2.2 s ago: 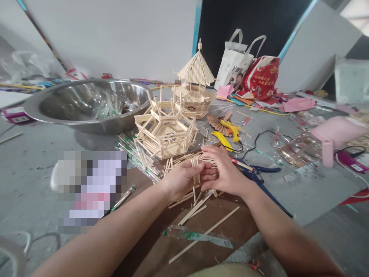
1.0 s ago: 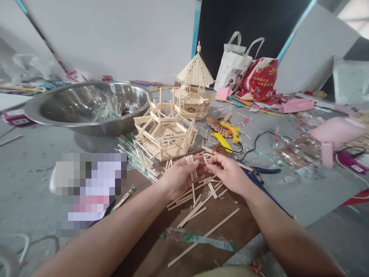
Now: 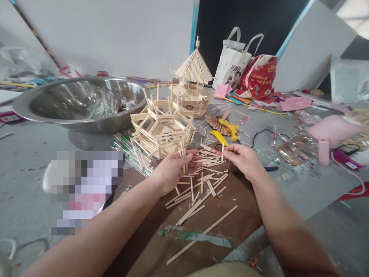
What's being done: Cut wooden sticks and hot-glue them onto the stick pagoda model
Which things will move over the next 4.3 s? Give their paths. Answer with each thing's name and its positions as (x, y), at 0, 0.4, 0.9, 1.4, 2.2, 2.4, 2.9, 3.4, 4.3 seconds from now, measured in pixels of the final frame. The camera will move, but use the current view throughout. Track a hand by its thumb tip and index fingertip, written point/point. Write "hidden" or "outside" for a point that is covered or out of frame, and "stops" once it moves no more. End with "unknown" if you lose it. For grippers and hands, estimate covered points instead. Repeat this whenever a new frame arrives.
small bunch of short wooden sticks: (183, 159) (177, 154) (171, 149) (168, 145) (176, 152) (175, 152) (172, 150) (177, 149) (188, 164)
pile of cut wooden sticks: (199, 177) (199, 177) (199, 177) (199, 177) (192, 173) (190, 174) (190, 174) (191, 188) (191, 188)
left hand: (194, 156)/(198, 153) (187, 149)/(192, 147) (182, 144)/(186, 141) (178, 140)/(183, 135) (187, 156)/(190, 155) (185, 158)/(188, 156) (179, 155)/(183, 154) (186, 151)/(191, 151) (197, 161)/(202, 157)
right hand: (222, 153)/(222, 156) (223, 167)/(223, 170) (222, 167)/(215, 172) (224, 155)/(221, 155) (195, 177)/(191, 168) (206, 175)/(203, 174) (210, 168)/(202, 167) (206, 163)/(208, 165) (204, 164)/(203, 162)

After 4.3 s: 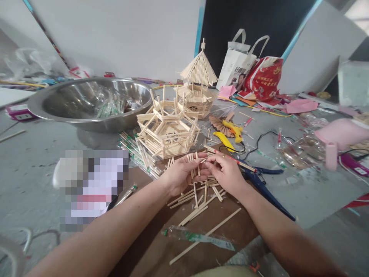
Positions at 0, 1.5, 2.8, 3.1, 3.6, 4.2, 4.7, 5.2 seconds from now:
small bunch of short wooden sticks: (192, 164) (190, 161) (197, 169) (181, 149) (175, 146) (175, 151) hidden hidden
pile of cut wooden sticks: (196, 187) (196, 187) (196, 187) (196, 187) (193, 174) (197, 175) stops
left hand: (201, 161)/(206, 158) (199, 158)/(202, 155) (209, 167)/(214, 166) (191, 149)/(195, 147) (186, 150)/(187, 149) (181, 157)/(182, 158) (181, 163)/(180, 166) (187, 171)/(189, 176)
right hand: (208, 164)/(206, 163) (213, 163)/(207, 158) (198, 185)/(198, 158) (217, 160)/(214, 151) (203, 175)/(200, 170) (221, 157)/(215, 154) (219, 163)/(211, 160) (216, 162)/(212, 163)

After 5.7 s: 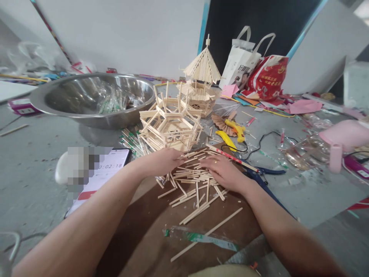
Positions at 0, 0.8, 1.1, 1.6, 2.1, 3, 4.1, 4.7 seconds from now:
small bunch of short wooden sticks: hidden hidden hidden hidden hidden (172, 167) (182, 170) (180, 136)
short wooden stick: hidden hidden hidden hidden hidden hidden (194, 167) (201, 119)
left hand: (186, 162)/(186, 166) (186, 169)/(191, 174) (185, 161)/(187, 165) (188, 152)/(192, 148) (185, 153)/(189, 151) (184, 170)/(184, 160) (194, 180)/(199, 175) (193, 136)/(198, 131)
right hand: (212, 170)/(200, 167) (210, 174)/(199, 175) (208, 169)/(199, 164) (207, 170)/(202, 163) (208, 168)/(204, 165) (202, 180)/(200, 178) (200, 170)/(195, 160) (210, 121)/(208, 121)

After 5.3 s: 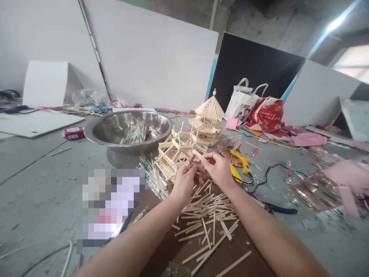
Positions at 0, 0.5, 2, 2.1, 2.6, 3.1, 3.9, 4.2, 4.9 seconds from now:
left hand: (197, 165)/(194, 155) (197, 165)/(196, 156) (200, 167)/(194, 152) (200, 168)/(194, 152) (199, 168)/(194, 152) (199, 167)/(193, 152) (199, 167)/(194, 152) (197, 163)/(196, 152) (211, 197)/(204, 199)
right hand: (203, 160)/(202, 160) (202, 161)/(201, 159) (202, 158)/(204, 165) (202, 157)/(204, 164) (202, 156)/(204, 164) (202, 156)/(204, 164) (203, 156)/(204, 165) (202, 156)/(204, 165) (216, 201)/(214, 200)

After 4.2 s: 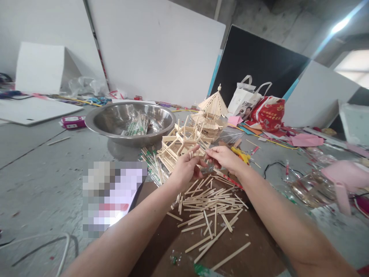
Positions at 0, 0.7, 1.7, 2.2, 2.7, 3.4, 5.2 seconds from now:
short wooden stick: hidden hidden hidden (220, 145) (205, 149) (213, 171) hidden
long wooden chopstick: (229, 258) (229, 258) (229, 258) (229, 258) (229, 258) (229, 258) (204, 229)
empty clear and green chopstick wrapper: (203, 270) (203, 270) (203, 270) (203, 270) (203, 270) (203, 270) (196, 229)
left hand: (201, 157)/(199, 146) (213, 191)/(206, 192) (189, 183)/(185, 189) (194, 182)/(193, 187) (195, 188)/(194, 189) (152, 168)/(151, 169) (177, 179)/(171, 168)
right hand: (205, 150)/(207, 159) (218, 194)/(215, 194) (216, 157)/(217, 155) (221, 152)/(221, 155) (206, 153)/(208, 155) (213, 184)/(212, 186) (211, 237)/(210, 234)

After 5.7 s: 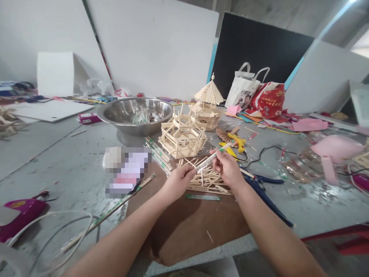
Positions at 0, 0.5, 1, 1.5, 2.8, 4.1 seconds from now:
pair of wooden chopsticks: (211, 158) (211, 163) (232, 153) (229, 154) (213, 143) (202, 137)
clear and green chopstick sleeve: (210, 158) (206, 166) (200, 161) (145, 182) (151, 178) (151, 178)
left hand: (196, 170)/(194, 178) (199, 175)/(193, 185) (187, 168)/(183, 176) (147, 164)/(148, 165) (210, 135)/(215, 141) (203, 137)/(207, 140)
right hand: (219, 151)/(212, 153) (201, 168)/(199, 176) (255, 145)/(249, 149) (250, 146)/(244, 146) (224, 144)/(219, 143) (205, 140)/(203, 139)

